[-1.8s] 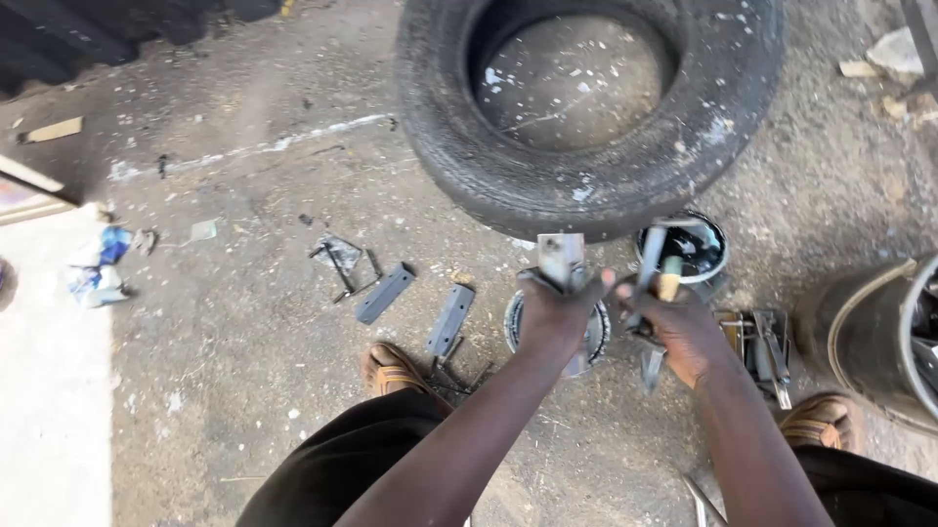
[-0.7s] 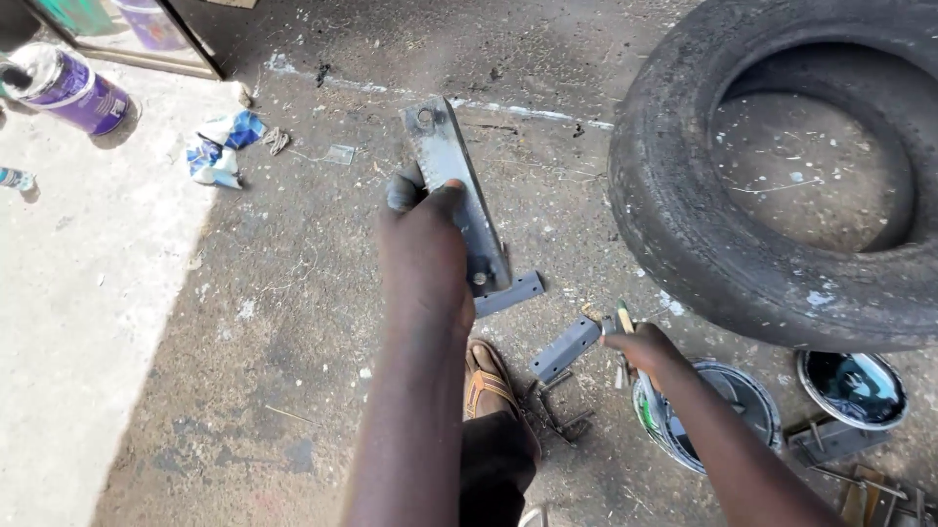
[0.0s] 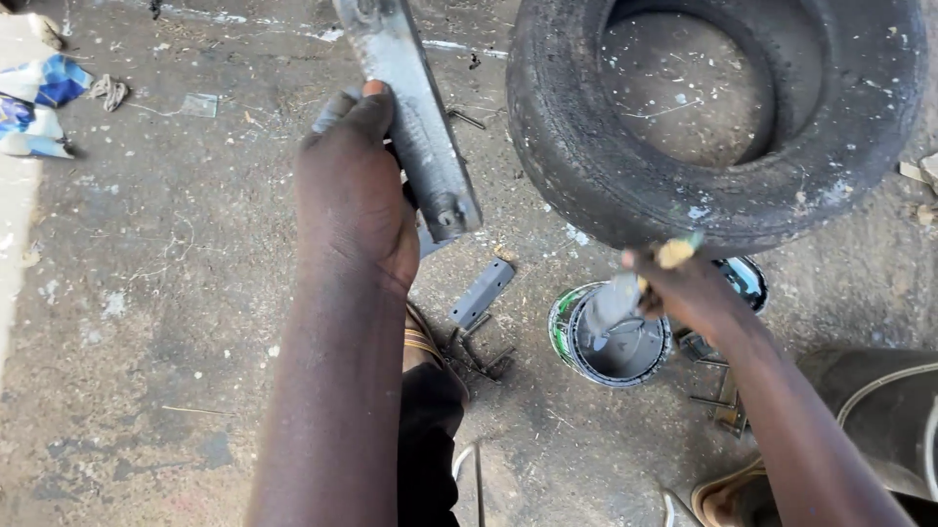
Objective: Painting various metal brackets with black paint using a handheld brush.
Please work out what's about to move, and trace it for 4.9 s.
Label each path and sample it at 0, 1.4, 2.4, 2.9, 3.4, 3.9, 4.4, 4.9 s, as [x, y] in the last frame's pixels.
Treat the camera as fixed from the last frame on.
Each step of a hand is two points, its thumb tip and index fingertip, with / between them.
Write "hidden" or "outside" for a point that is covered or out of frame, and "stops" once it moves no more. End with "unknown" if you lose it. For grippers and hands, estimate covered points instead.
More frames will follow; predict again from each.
paintbrush with yellow and green handle: [642, 281] [919, 344] outside outside outside [896, 361] [915, 447] [858, 409]
metal angle bracket with holes: [410, 110] [714, 279] [718, 311] [719, 273] [720, 277] [692, 246] [661, 223] [686, 233]
left hand: [384, 95]/[393, 97] [709, 242]/[721, 246] [730, 272]/[735, 283] [711, 232]/[727, 237] [707, 238]/[734, 247] [678, 206]/[693, 212] [642, 190]/[656, 188] [665, 202]/[684, 208]
right hand: [630, 260]/[626, 279] [928, 359]/[905, 323] outside [896, 405]/[934, 378] [930, 355]/outside [876, 378]/[867, 341] [873, 460]/[896, 436] [840, 405]/[856, 387]

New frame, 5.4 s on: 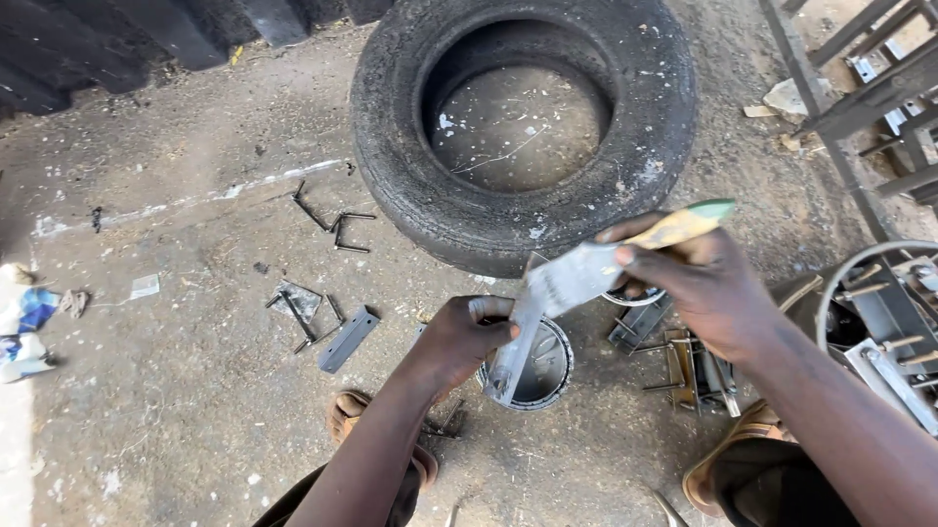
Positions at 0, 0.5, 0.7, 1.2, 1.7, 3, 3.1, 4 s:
paintbrush with yellow and green handle: [627, 253] [575, 313] [612, 258] [638, 232] [629, 240] [586, 242] [619, 221] [550, 279]
metal angle bracket with holes: [517, 329] [508, 311] [513, 316] [513, 308] [506, 272] [494, 248] [490, 243] [482, 239]
left hand: [516, 332]/[529, 317] [507, 312]/[520, 298] [507, 318]/[525, 306] [509, 313]/[519, 299] [439, 236]/[482, 240] [421, 228]/[469, 233] [415, 224]/[450, 232] [406, 245]/[438, 237]
right hand: [623, 263]/[605, 244] [574, 325]/[546, 313] [608, 268]/[589, 247] [622, 244]/[613, 214] [611, 254]/[605, 222] [581, 258]/[567, 231] [609, 230]/[608, 198] [554, 292]/[522, 264]

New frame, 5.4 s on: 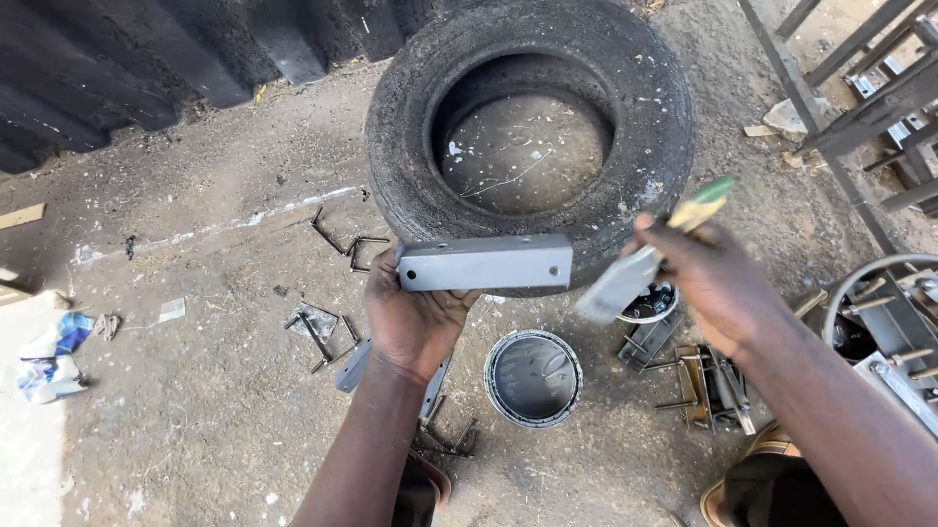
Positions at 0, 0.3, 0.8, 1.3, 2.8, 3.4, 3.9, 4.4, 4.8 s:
paintbrush with yellow and green handle: [657, 252] [602, 306] [600, 298] [571, 315] [654, 201] [654, 200] [670, 199] [608, 267] [609, 247]
metal angle bracket with holes: [485, 265] [503, 290] [528, 242] [492, 281] [555, 297] [547, 283] [551, 290] [509, 260] [506, 244]
left hand: [399, 247]/[433, 247] [410, 244]/[443, 256] [477, 251]/[498, 278] [528, 271]/[504, 280] [529, 326]/[569, 295] [523, 311]/[544, 284] [534, 318]/[560, 295] [502, 284]/[521, 270] [497, 272]/[506, 243]
right hand: [639, 231]/[638, 252] [597, 285]/[583, 282] [570, 286]/[561, 283] [536, 322]/[530, 327] [646, 207]/[626, 197] [656, 213]/[639, 189] [661, 202]/[648, 181] [604, 285]/[577, 261] [595, 259]/[581, 235]

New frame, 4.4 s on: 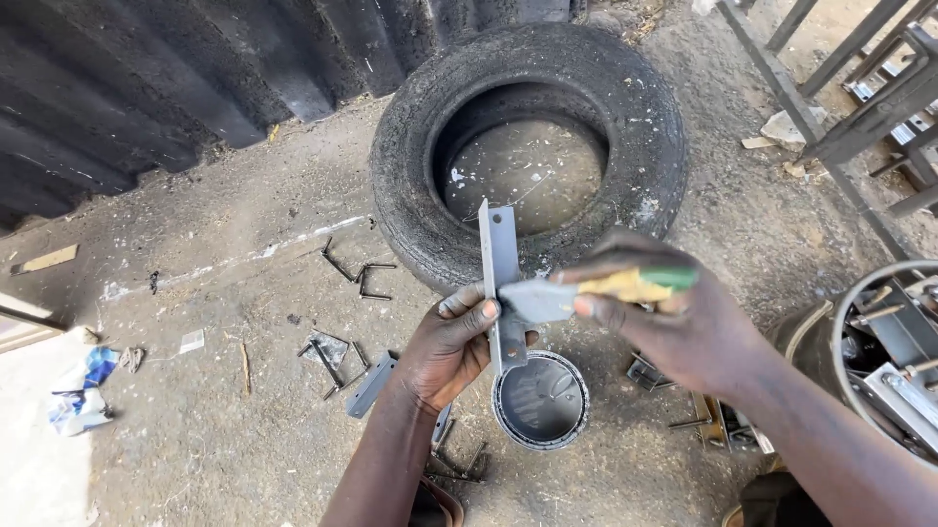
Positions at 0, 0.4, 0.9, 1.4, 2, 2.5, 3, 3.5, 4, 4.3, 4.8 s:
paintbrush with yellow and green handle: [594, 291] [595, 272] [627, 230] [630, 243] [610, 274] [604, 298] [581, 333] [585, 292] [637, 209] [610, 265] [631, 234]
metal angle bracket with holes: [503, 287] [498, 271] [519, 283] [526, 287] [499, 273] [483, 269] [476, 267] [505, 287] [534, 315] [514, 306] [535, 314]
left hand: [496, 310]/[515, 296] [491, 299]/[499, 270] [509, 311]/[515, 286] [513, 311]/[519, 286] [494, 297]/[501, 267] [478, 295]/[490, 269] [464, 289]/[486, 268] [480, 308]/[522, 276] [499, 337]/[550, 311] [475, 332]/[541, 311] [497, 340]/[551, 313]
right hand: [591, 309]/[564, 286] [583, 283]/[568, 261] [618, 242]/[608, 213] [616, 251]/[607, 229] [598, 282]/[585, 258] [592, 304]/[578, 288] [567, 342]/[555, 325] [578, 302]/[556, 282] [637, 222]/[634, 194] [608, 269]/[588, 251] [622, 243]/[611, 213]

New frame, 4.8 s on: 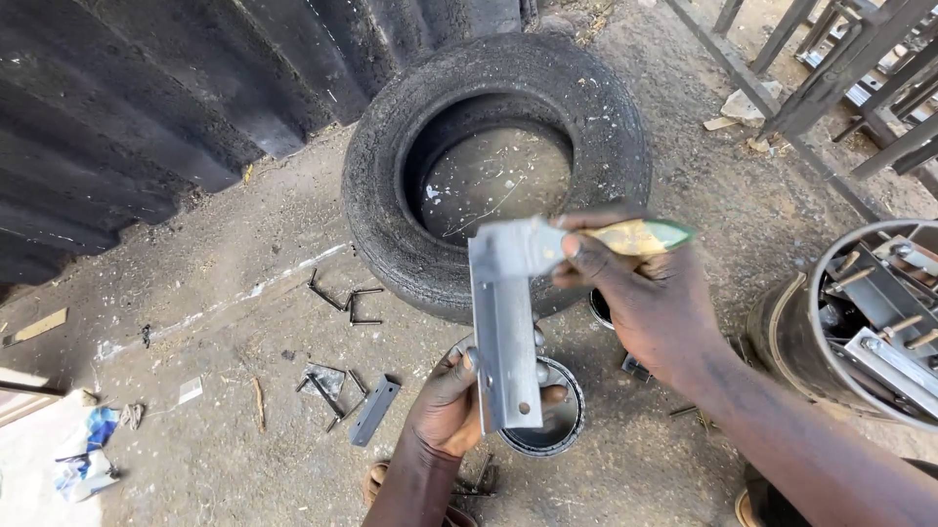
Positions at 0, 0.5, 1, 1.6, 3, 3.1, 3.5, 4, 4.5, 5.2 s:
paintbrush with yellow and green handle: [579, 243] [567, 278] [531, 349] [514, 323] [556, 275] [540, 303] [546, 281] [555, 260] [552, 262] [545, 259]
metal angle bracket with holes: [506, 329] [484, 326] [409, 292] [398, 296] [474, 326] [468, 328] [464, 328] [472, 314] [487, 330] [474, 323]
left hand: [469, 361]/[523, 325] [457, 355]/[504, 323] [393, 323]/[439, 287] [400, 329]/[423, 290] [450, 357]/[492, 322] [447, 360]/[502, 298] [428, 354]/[499, 322] [469, 347]/[489, 305] [479, 356]/[500, 323] [479, 349]/[489, 325]
right hand: [572, 253]/[559, 225] [558, 284]/[536, 271] [523, 352]/[504, 342] [517, 338]/[491, 307] [557, 285]/[538, 261] [538, 310]/[517, 297] [548, 299]/[527, 267] [546, 277]/[538, 238] [546, 275]/[527, 255] [540, 278]/[526, 246]

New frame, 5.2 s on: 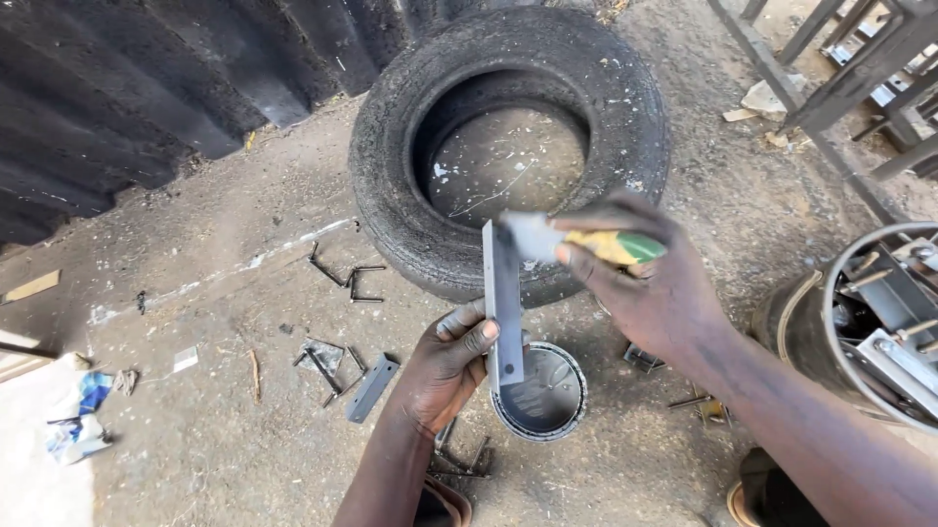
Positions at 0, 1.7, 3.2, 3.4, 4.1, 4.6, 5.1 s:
paintbrush with yellow and green handle: [575, 242] [638, 301] [732, 265] [668, 280] [519, 376] [530, 367] [581, 301]
metal angle bracket with holes: [503, 303] [367, 270] stops
metal angle bracket with U-bolts attached: hidden hidden [540, 363] [476, 376] [331, 335] [309, 315] [425, 322]
left hand: [495, 331]/[506, 308] [411, 393]/[410, 411] [540, 343]/[549, 335] [490, 356]/[485, 341] [287, 308]/[325, 319] [270, 294]/[302, 295] [386, 295]/[422, 291]
right hand: [568, 261]/[556, 227] [634, 317]/[628, 291] [721, 263]/[709, 258] [667, 287]/[654, 279] [520, 383]/[521, 375] [524, 377]/[531, 364] [580, 297]/[579, 296]

